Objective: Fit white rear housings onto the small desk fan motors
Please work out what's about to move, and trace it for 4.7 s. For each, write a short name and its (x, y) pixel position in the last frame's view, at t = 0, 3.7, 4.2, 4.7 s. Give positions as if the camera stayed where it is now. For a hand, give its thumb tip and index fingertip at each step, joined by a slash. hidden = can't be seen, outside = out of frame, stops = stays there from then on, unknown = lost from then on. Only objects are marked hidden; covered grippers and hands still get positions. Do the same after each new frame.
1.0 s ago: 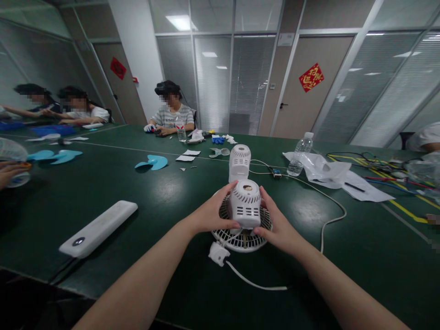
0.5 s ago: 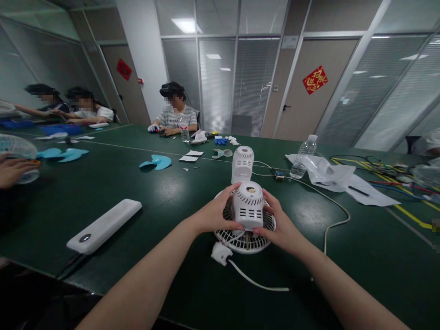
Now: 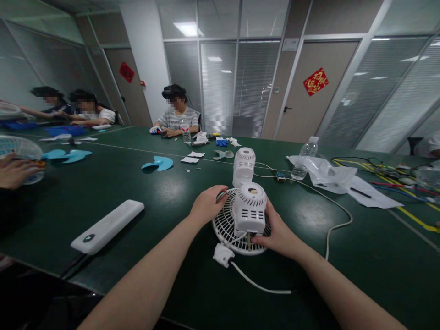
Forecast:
white desk fan with grille and motor: (242, 227) (396, 266) hidden hidden
white vented rear motor housing: (250, 208) (350, 201) stops
left hand: (227, 195)/(229, 188) (212, 193)/(216, 190) (212, 195)/(216, 191) (219, 197)/(222, 191)
right hand: (253, 239)/(265, 192) (370, 198)/(359, 191) unknown

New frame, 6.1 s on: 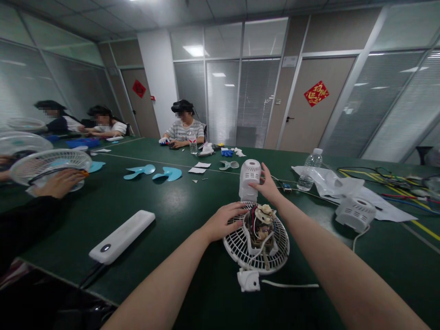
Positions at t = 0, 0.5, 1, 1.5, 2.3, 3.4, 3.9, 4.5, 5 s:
white vented rear motor housing: (250, 176) (284, 171) (264, 216) (265, 217) (265, 220) stops
left hand: (243, 223)/(249, 211) (243, 223)/(250, 212) (245, 223)/(245, 197) (256, 243)/(250, 198) (255, 246)/(253, 200) (255, 249)/(251, 198) (255, 248)/(251, 197) (255, 244)/(249, 197) (255, 249)/(252, 200)
right hand: (251, 182)/(264, 163) (282, 185)/(303, 166) (268, 232)/(282, 200) (269, 237)/(282, 203) (268, 241)/(281, 205) (266, 239)/(279, 205) (266, 239)/(278, 205) (266, 239)/(278, 205) (270, 243)/(276, 206)

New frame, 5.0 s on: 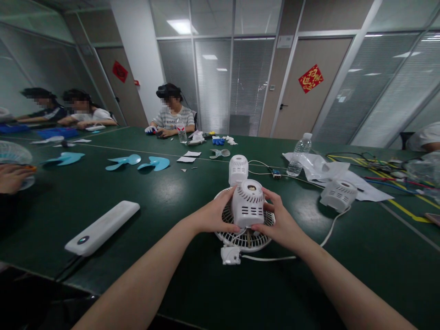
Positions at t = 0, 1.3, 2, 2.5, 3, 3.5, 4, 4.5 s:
left hand: (239, 232)/(238, 184) (236, 228)/(236, 185) (235, 227)/(237, 185) (235, 225)/(237, 187) (237, 227)/(236, 188) (235, 230)/(238, 191) (239, 223)/(236, 182) (225, 197)/(223, 177)

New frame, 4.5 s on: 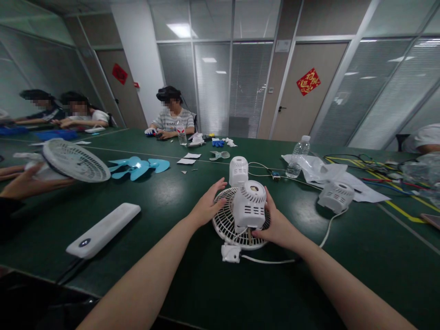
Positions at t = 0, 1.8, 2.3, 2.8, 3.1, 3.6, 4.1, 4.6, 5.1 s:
white desk fan with grille and motor: (241, 224) (402, 266) stops
white vented rear motor housing: (250, 205) (436, 257) (390, 216) (361, 189) (349, 178) (340, 186) (338, 187) (336, 186) (329, 187)
left hand: (226, 199)/(224, 179) (214, 196)/(216, 188) stops

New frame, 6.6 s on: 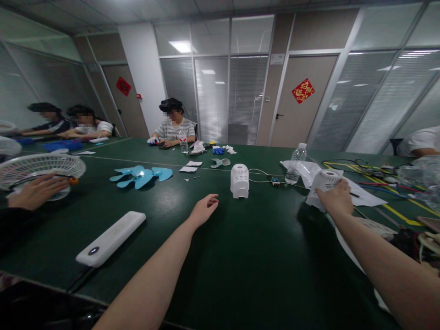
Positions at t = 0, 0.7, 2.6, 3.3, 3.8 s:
white desk fan with grille and motor: (395, 266) (395, 266) (288, 240) (244, 232) (245, 232)
left hand: (217, 203)/(218, 196) (217, 203)/(218, 195) (225, 210)/(227, 199) (229, 209)/(232, 200) (229, 209)/(232, 199)
right hand: (316, 186)/(343, 179) (318, 189)/(340, 175) (307, 266)/(305, 232) (255, 195)/(256, 178) (239, 184)/(254, 167)

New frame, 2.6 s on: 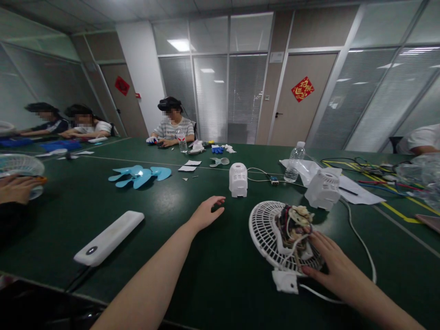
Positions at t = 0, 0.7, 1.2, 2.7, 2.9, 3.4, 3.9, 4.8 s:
white desk fan with grille and motor: (286, 238) (242, 230) (243, 230) (241, 233) stops
white vented rear motor housing: (238, 179) (238, 179) (238, 178) (250, 207) (245, 212) stops
left hand: (223, 209)/(225, 198) (226, 208)/(230, 199) (227, 207)/(230, 198) (226, 206)/(230, 197) (227, 205)/(230, 197) (239, 237)/(236, 191) (238, 240)/(241, 194) (236, 236)/(240, 198)
right hand: (304, 263)/(302, 230) (253, 194)/(254, 177) (237, 183)/(252, 166) (251, 222)/(264, 196) (246, 227)/(259, 199) (247, 230)/(261, 200) (250, 235)/(260, 198) (253, 237)/(259, 198)

